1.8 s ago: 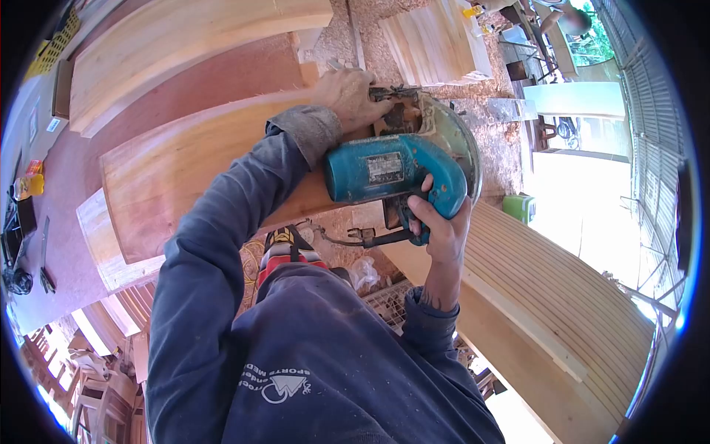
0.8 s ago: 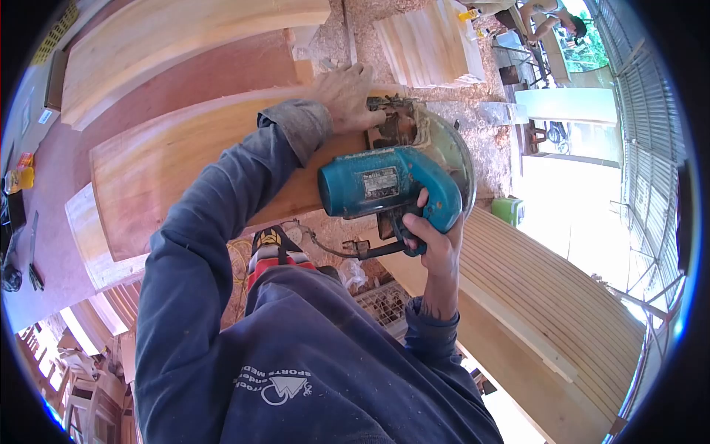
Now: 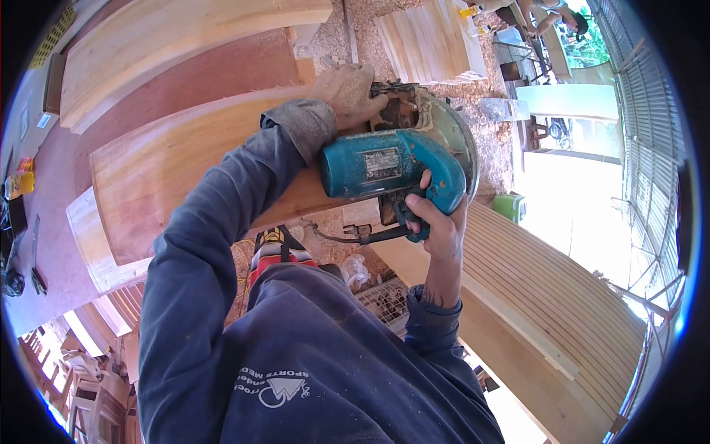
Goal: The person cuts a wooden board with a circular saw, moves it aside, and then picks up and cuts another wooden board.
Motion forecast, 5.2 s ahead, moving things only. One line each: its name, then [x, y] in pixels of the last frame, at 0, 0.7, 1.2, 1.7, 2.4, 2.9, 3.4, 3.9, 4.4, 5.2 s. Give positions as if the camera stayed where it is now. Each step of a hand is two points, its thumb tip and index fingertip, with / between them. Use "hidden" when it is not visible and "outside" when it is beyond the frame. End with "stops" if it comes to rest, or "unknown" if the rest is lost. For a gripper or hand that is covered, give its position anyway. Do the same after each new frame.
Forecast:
teal circular saw: [405, 162] [406, 152] [404, 144] [403, 135] [402, 118] [401, 106] [422, 125] [462, 257] [468, 275] [460, 264]
reddish-tan wooden board: [205, 159] [198, 161] [195, 161] [197, 158] [195, 157] [270, 166] [272, 150] [249, 126] [246, 178] [202, 217]
left hand: [384, 98]/[361, 84] [366, 95]/[360, 80] [368, 91]/[362, 71] [367, 83]/[347, 65] [363, 75]/[341, 71] [353, 55]/[358, 69] [348, 39]/[345, 55] [399, 79]/[382, 58] [395, 225]/[397, 206] [305, 323]/[302, 319]
right hand: [412, 196]/[423, 184] [412, 179]/[422, 177] [412, 171]/[421, 169] [411, 162]/[420, 159] unknown

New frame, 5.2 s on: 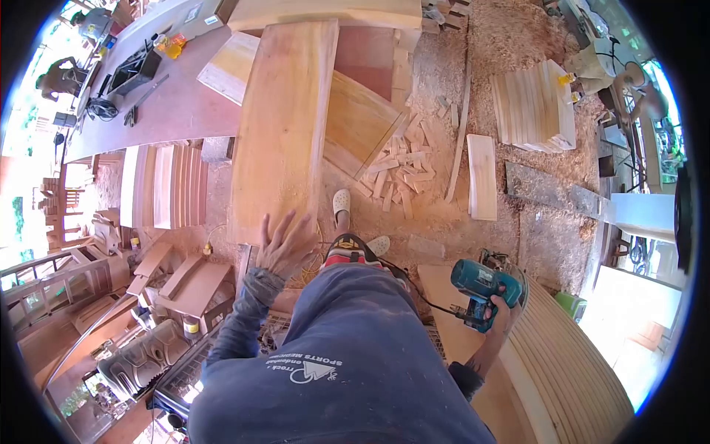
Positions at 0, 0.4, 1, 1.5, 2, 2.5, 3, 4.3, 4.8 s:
teal circular saw: [488, 285] [494, 262] [493, 212] [476, 206] [434, 178] stops
reddish-tan wooden board: [284, 128] [273, 121] [316, 118] [366, 93] [348, 78] [348, 81] [342, 69] [323, 71] [323, 71]
left hand: [313, 251]/[313, 241] [221, 239]/[200, 230] [203, 119]/[197, 117] [372, 56]/[365, 25] [433, 109]/[430, 62] [435, 127]/[441, 77] [435, 125]/[441, 76] [434, 120]/[434, 88] [440, 128]/[435, 92]
right hand: [496, 296]/[502, 289] [503, 273]/[509, 265] [501, 226]/[507, 221] [468, 232]/[486, 224] [429, 204]/[442, 192] [429, 207]/[441, 196] [429, 202]/[440, 201] stops

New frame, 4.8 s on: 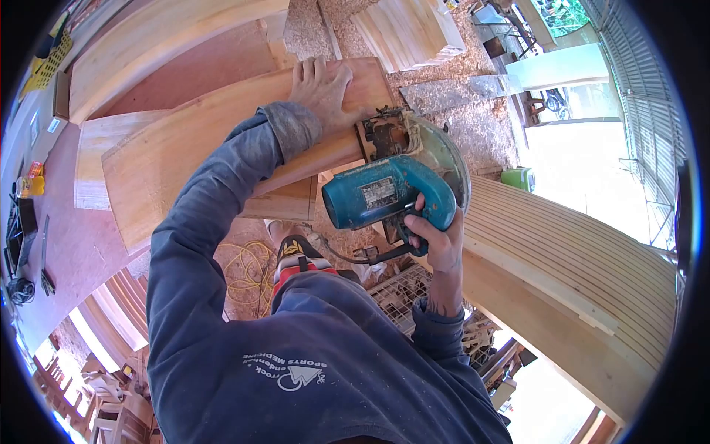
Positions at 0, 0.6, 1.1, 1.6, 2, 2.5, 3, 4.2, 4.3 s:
reddish-tan wooden board: [227, 131] [227, 131] [227, 131] [227, 131] [227, 131] [227, 131] [227, 131] [236, 218] [236, 215]
left hand: [368, 118]/[343, 78] [369, 125]/[346, 78] [371, 125]/[346, 82] [372, 126]/[346, 84] [375, 125]/[344, 77] [374, 124]/[345, 77] [371, 121]/[340, 83] [375, 119]/[342, 100] [373, 120]/[341, 103]

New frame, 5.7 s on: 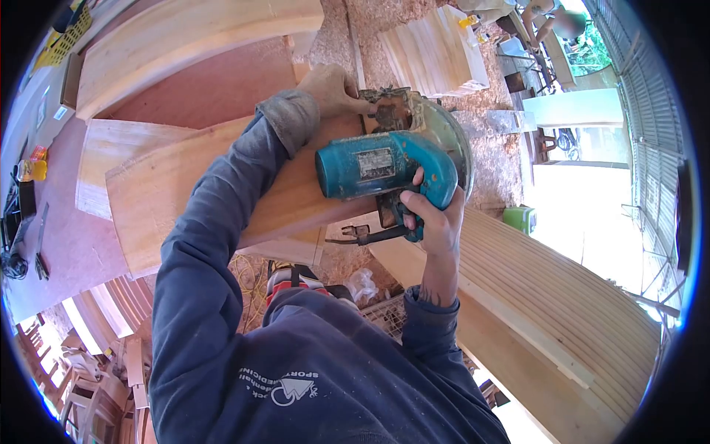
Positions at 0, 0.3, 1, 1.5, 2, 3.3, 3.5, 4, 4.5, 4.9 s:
teal circular saw: [397, 162] [398, 163] [397, 162] [397, 161] [398, 180] [393, 149] [393, 144] [393, 126] [419, 182] [459, 256]
reddish-tan wooden board: [211, 175] [211, 176] [211, 184] [210, 191] [210, 188] [208, 182] [208, 181] [209, 176] [273, 169] [276, 167]
left hand: [373, 113]/[346, 104] [368, 112]/[343, 108] [363, 116]/[349, 112] [364, 120]/[349, 117] [360, 116]/[348, 112] [363, 94]/[338, 104] [364, 89]/[337, 102] [359, 85]/[349, 97] [344, 75]/[345, 102] [304, 113]/[278, 125]
right hand: [407, 192]/[415, 182] [407, 194]/[417, 181] [408, 192]/[415, 182] [407, 191]/[416, 181] [406, 212]/[417, 200] [404, 178]/[413, 167] [405, 174]/[413, 163] [403, 153]/[413, 142] [421, 220]/[426, 195] [464, 286]/[471, 268]

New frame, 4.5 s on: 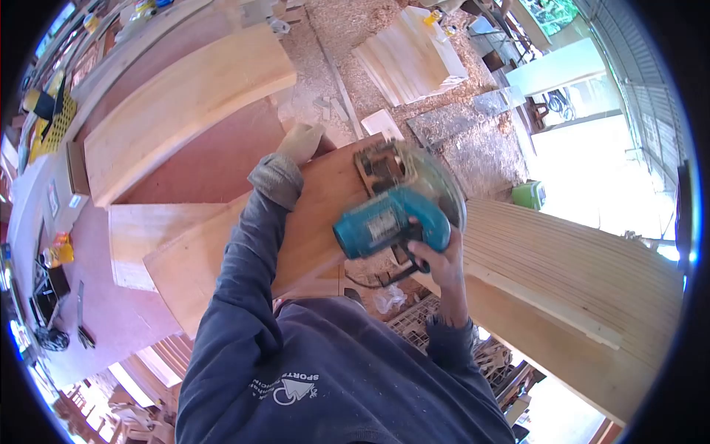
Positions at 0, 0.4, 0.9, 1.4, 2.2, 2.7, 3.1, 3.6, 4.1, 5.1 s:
teal circular saw: [404, 211] [458, 261] [469, 273] [465, 268] [455, 227] [454, 227] [449, 248] [423, 236] [376, 214] [372, 212]
reddish-tan wooden board: [283, 222] [285, 221] [193, 111] [202, 72] [181, 75] stops
pale yellow wooden board: [155, 231] [155, 231] [155, 231] [155, 231] [245, 220] [296, 182] [285, 186] [259, 167] [243, 167] [241, 172]
left hand: [321, 128]/[329, 149] [295, 175]/[278, 184] [204, 71]/[182, 80] [166, 37]/[168, 28] [141, 266]/[139, 269] [257, 179]/[237, 153] [339, 198]/[350, 172] [316, 173]/[304, 134] [337, 146]/[318, 103] [343, 154]/[328, 107]
right hand: [412, 243]/[413, 220] [467, 286]/[472, 269] [479, 288]/[483, 278] [479, 285]/[486, 275] [470, 236]/[472, 224] [463, 248]/[466, 232] [461, 269]/[463, 253] [432, 259]/[436, 242] [385, 239]/[388, 222] [380, 235]/[388, 230]

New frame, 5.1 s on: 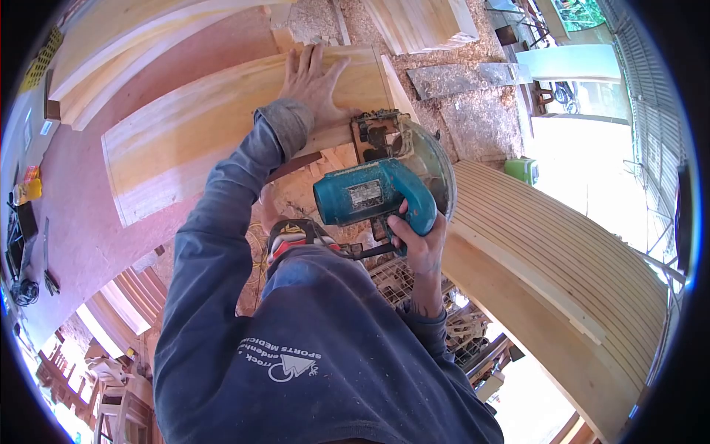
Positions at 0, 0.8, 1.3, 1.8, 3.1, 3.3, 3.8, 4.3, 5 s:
teal circular saw: [386, 189] [385, 186] [385, 184] [383, 181] [384, 179] [383, 180] [383, 175] [382, 173] [382, 168]
left hand: [356, 111]/[345, 54] [354, 107]/[344, 54] [352, 107]/[344, 54] [352, 104]/[344, 52] [357, 103]/[348, 40] [356, 102]/[345, 58] [364, 107]/[340, 67] [364, 114]/[338, 73] [363, 113]/[337, 76]

